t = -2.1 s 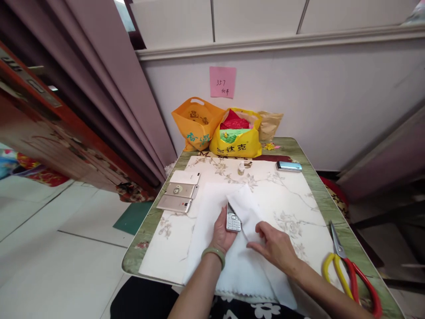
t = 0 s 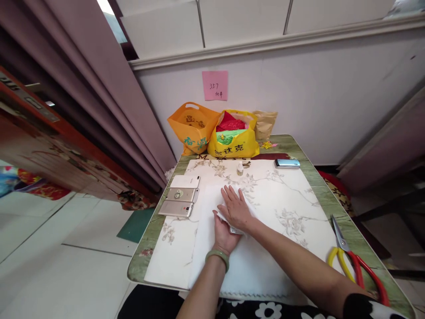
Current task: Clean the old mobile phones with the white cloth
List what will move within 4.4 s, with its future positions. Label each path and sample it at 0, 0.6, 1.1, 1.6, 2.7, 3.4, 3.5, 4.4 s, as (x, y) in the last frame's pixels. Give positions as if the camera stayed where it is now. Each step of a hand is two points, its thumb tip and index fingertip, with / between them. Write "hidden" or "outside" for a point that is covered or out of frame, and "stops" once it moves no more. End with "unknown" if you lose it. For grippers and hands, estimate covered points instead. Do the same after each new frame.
white cloth: (242, 250) (241, 254) (243, 252) (241, 254) (242, 254) (243, 259) (243, 257) (244, 247)
left hand: (219, 208)/(235, 199) (215, 213)/(223, 203) (217, 210)/(235, 202) (212, 218)/(216, 206) (216, 214)/(227, 203) (216, 218)/(218, 207) (216, 217)/(216, 206) (229, 217)/(236, 213)
right hand: (219, 207)/(222, 190) (216, 224)/(214, 206) (225, 205)/(226, 190) (215, 231)/(210, 212) (213, 219)/(210, 203) (216, 237)/(210, 215) (214, 232)/(209, 211) (291, 243)/(284, 230)

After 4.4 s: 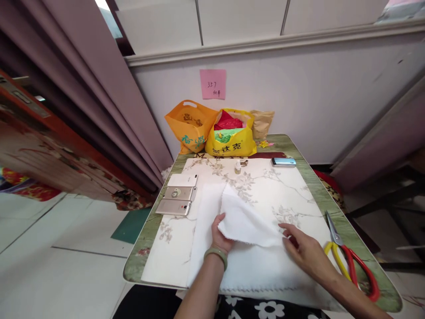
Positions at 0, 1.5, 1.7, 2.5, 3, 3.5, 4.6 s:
silver keypad mobile phone: hidden hidden hidden (239, 220) (244, 221) (242, 215) (243, 211)
white cloth: (242, 244) (239, 257) (238, 253) (242, 251) (248, 248) stops
left hand: (227, 214)/(234, 210) (213, 215)/(230, 209) (214, 212)/(231, 206) (241, 218)/(238, 209) (246, 216)/(242, 214) (244, 213)/(242, 217) (244, 217)/(242, 218)
right hand: (288, 238)/(281, 226) (228, 236)/(224, 215) (231, 225)/(226, 207) (248, 196)/(239, 196) (243, 199)/(241, 202) (245, 202)/(242, 192) (248, 194)/(245, 199)

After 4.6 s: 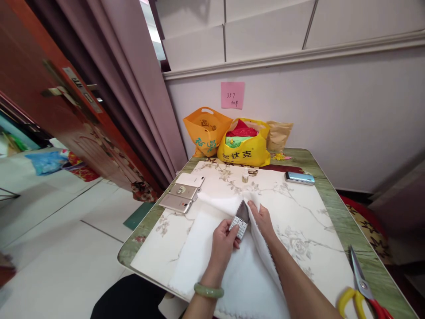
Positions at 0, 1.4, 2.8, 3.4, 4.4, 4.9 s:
silver keypad mobile phone: (240, 220) (239, 222) (243, 219) (233, 212) (228, 207) (232, 221)
white cloth: (239, 264) (235, 256) (238, 260) (235, 259) stops
left hand: (240, 225)/(239, 227) (240, 216)/(239, 219) (244, 226)/(245, 227) (236, 217)/(238, 219) (231, 214)/(229, 213) (236, 220)/(236, 214)
right hand: (249, 203)/(246, 207) (241, 205)/(240, 210) (245, 202)/(244, 208) (238, 210)/(239, 212) (239, 209)/(238, 209) (236, 213)/(235, 214)

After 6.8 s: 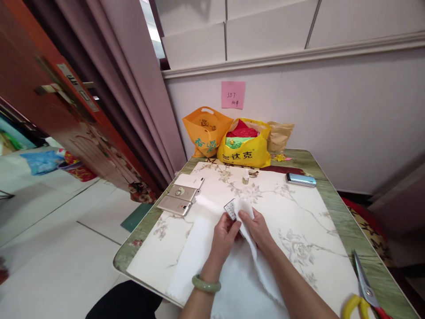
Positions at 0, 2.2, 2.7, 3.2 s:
silver keypad mobile phone: (232, 211) (243, 219) (236, 215) (237, 206)
left hand: (239, 221)/(237, 217) (242, 225)/(241, 231) (237, 219)/(237, 221) (225, 214)/(227, 219)

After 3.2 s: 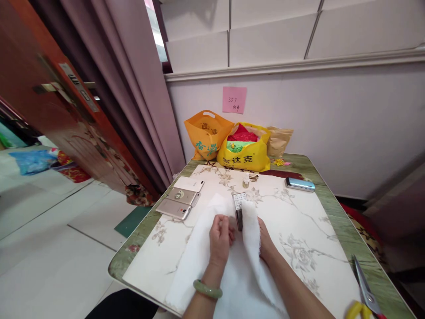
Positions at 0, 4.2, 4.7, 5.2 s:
left hand: (228, 219)/(230, 224) (234, 223)/(235, 227) (237, 222)/(235, 225) (238, 225)/(236, 227)

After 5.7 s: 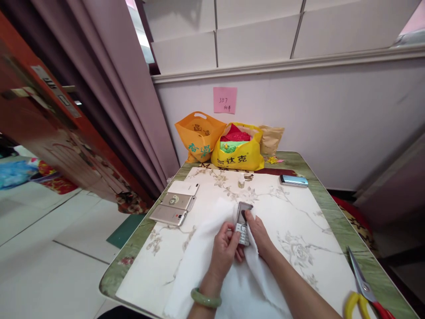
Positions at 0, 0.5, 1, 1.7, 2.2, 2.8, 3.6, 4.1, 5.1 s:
silver keypad mobile phone: (243, 223) (237, 221) (237, 220) (228, 198) (219, 194) (236, 204) (246, 226) (252, 224) (251, 220)
white cloth: (239, 270) (238, 269) (240, 265) (243, 260) (246, 262) (245, 272) (246, 269) stops
left hand: (241, 232)/(239, 234) (231, 228)/(233, 230) (233, 227)/(235, 228) (226, 201)/(224, 205) (217, 199)/(215, 200) (237, 224)/(236, 221) (244, 226)/(246, 225) (249, 229)/(249, 230) (250, 229)/(249, 228)
right hand: (246, 210)/(244, 224) (260, 206)/(253, 209) unknown

